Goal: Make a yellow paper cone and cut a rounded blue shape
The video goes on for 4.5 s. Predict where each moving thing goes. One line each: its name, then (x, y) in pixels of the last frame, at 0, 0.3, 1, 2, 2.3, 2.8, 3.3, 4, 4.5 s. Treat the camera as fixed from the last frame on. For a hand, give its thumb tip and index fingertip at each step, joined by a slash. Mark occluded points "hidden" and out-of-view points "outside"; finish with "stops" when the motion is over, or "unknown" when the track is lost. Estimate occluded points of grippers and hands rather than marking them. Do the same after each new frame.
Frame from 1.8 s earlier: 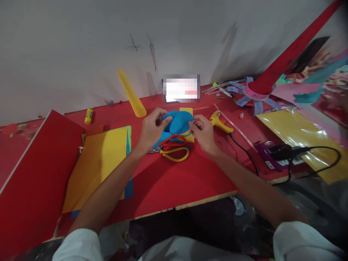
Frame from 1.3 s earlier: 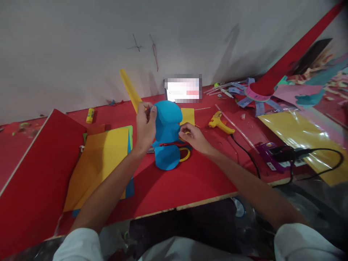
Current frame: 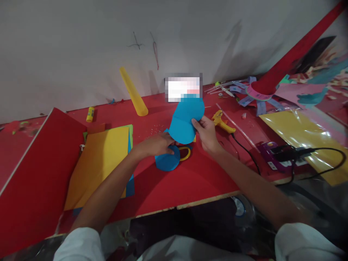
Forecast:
rounded blue paper cutout: (186, 120) (186, 120) (185, 122) (184, 125) (185, 126) (188, 121) (180, 136) (179, 138) (180, 141)
rounded blue paper cutout: (167, 159) (166, 149) (163, 124) (165, 123) (165, 124) (166, 125) (167, 123) (174, 124) (174, 122)
right hand: (191, 119)/(192, 121) (191, 119)/(192, 122) (190, 120)/(190, 120) (188, 122)/(188, 122) (187, 122)/(188, 122) (195, 118)/(195, 118) (184, 127)/(181, 117) (180, 130)/(187, 135) (178, 132)/(183, 135)

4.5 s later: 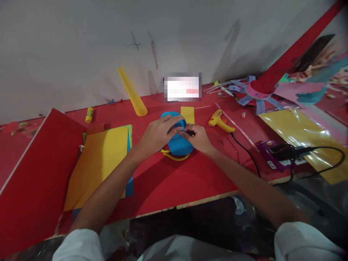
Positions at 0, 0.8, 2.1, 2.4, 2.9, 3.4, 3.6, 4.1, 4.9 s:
rounded blue paper cutout: (179, 141) (184, 131) (189, 117) (189, 116) (192, 120) (183, 128) (182, 128) (183, 125) (180, 125)
rounded blue paper cutout: (172, 122) (174, 123) (175, 142) (175, 141) (171, 124) (155, 129) (155, 127) (156, 128) (157, 132)
left hand: (180, 128)/(183, 119) (170, 118)/(166, 122) (176, 127)/(168, 128) (179, 130)/(177, 123) (170, 120)/(165, 113) (152, 127)/(152, 116) (154, 128)/(158, 126) (158, 132)/(159, 126) (159, 132)/(157, 124)
right hand: (177, 132)/(182, 135) (186, 123)/(188, 128) (194, 118)/(194, 119) (196, 117)/(196, 119) (192, 119)/(194, 115) (188, 130)/(181, 122) (188, 129)/(181, 123) (189, 125)/(182, 121) (182, 128)/(180, 117)

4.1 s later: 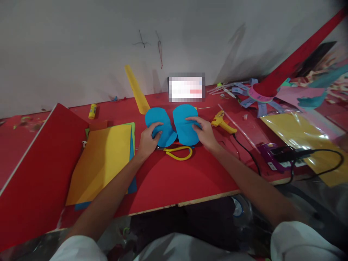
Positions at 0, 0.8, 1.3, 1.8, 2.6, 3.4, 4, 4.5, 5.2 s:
rounded blue paper cutout: (186, 125) (183, 124) (183, 125) (183, 125) (183, 125) (182, 130) (179, 136) (182, 127) (175, 131)
rounded blue paper cutout: (159, 126) (160, 131) (159, 129) (159, 130) (160, 129) (164, 130) (167, 127) (165, 123) (174, 132)
left hand: (161, 131)/(162, 125) (163, 131)/(160, 122) (162, 132)/(159, 118) (162, 132)/(158, 118) (161, 132)/(157, 115) (170, 136)/(155, 110) (178, 156)/(176, 126) (166, 133)/(157, 118) (170, 134)/(164, 137)
right hand: (192, 125)/(186, 120) (186, 128)/(183, 116) (186, 128)/(183, 114) (185, 129)/(184, 114) (186, 128)/(185, 109) (183, 133)/(177, 118) (175, 150)/(167, 129) (183, 130)/(181, 128) (186, 126)/(179, 127)

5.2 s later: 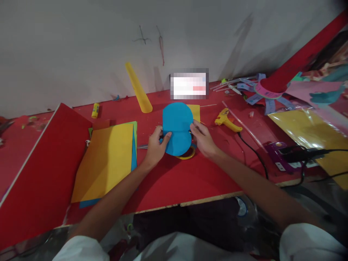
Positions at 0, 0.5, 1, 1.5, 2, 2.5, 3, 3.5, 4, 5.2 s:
rounded blue paper cutout: (177, 129) (180, 130) (179, 133) (180, 134) (176, 130) (173, 130) (178, 130) (161, 122) (122, 119) (123, 116)
rounded blue paper cutout: (176, 130) (179, 132) (178, 135) (179, 136) (175, 132) (173, 130) (177, 130) (160, 124) (122, 120) hidden
red and yellow handled scissors: (181, 155) (181, 155) (181, 155) (181, 155) (181, 155) (181, 155) (181, 155) (181, 155) (181, 155) (172, 140)
left hand: (172, 132)/(166, 135) (176, 136)/(170, 124) (170, 130)/(165, 138) (172, 132)/(166, 138) (168, 130)/(164, 136) (164, 127)/(156, 130) (166, 128)/(161, 130) (146, 120)/(143, 122) (110, 123)/(96, 113) (134, 138)/(132, 117)
right hand: (189, 125)/(181, 125) (186, 129)/(186, 123) (184, 132)/(184, 126) (185, 128)/(187, 115) (178, 138)/(182, 138) (184, 130)/(185, 126) (191, 122)/(193, 122) (194, 118)/(195, 115) (193, 120)/(191, 118) (179, 143)/(174, 139)

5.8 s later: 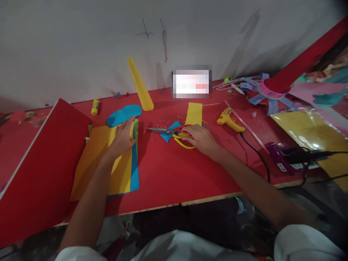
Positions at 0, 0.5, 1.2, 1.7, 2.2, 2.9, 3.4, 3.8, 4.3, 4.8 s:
blue paper sheet: (135, 167) (135, 167) (135, 167) (135, 167) (135, 167) (135, 167) (135, 167) (135, 173) (138, 171) (155, 169)
yellow paper sheet: (104, 160) (103, 160) (103, 160) (103, 160) (103, 160) (101, 158) (103, 161) (107, 163) (111, 161) (127, 157)
left hand: (132, 139)/(136, 117) (130, 139)/(140, 123) (131, 134)/(132, 121) (134, 137)/(138, 121) (134, 134)/(136, 123) (131, 117)/(128, 120) (134, 114)/(133, 124) (143, 115)/(142, 125) (147, 133)/(152, 122) (154, 151)/(164, 129)
right hand: (183, 137)/(181, 132) (182, 137)/(181, 133) (182, 138)/(181, 134) (182, 138)/(181, 134) (182, 138)/(181, 134) (182, 138)/(181, 134) (179, 137)/(174, 132) (141, 150)/(144, 155) (147, 150)/(145, 152) (161, 145)/(160, 146)

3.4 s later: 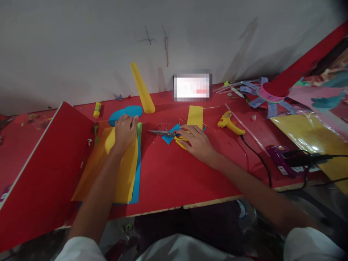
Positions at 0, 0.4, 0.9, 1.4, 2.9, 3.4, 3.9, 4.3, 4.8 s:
blue paper sheet: (136, 174) (140, 176) (141, 175) (159, 173) (168, 144) (167, 139) (172, 143) (176, 148) (176, 148)
yellow paper sheet: (106, 164) (111, 166) (114, 165) (132, 160) (109, 150) stops
left hand: (136, 117)/(135, 126) (145, 118)/(144, 128) (149, 136)/(154, 124) (156, 153)/(166, 131) (139, 128)/(140, 129) (145, 129)/(142, 134) (145, 129)/(140, 140) (148, 133)/(148, 138) (149, 134)/(154, 135)
right hand: (180, 139)/(176, 134) (144, 153)/(146, 157) (149, 153)/(147, 154) (163, 148)/(162, 149) (182, 126)/(187, 132) (185, 124)/(190, 132) (193, 118)/(190, 121) (199, 115)/(198, 124) (202, 114)/(202, 126)

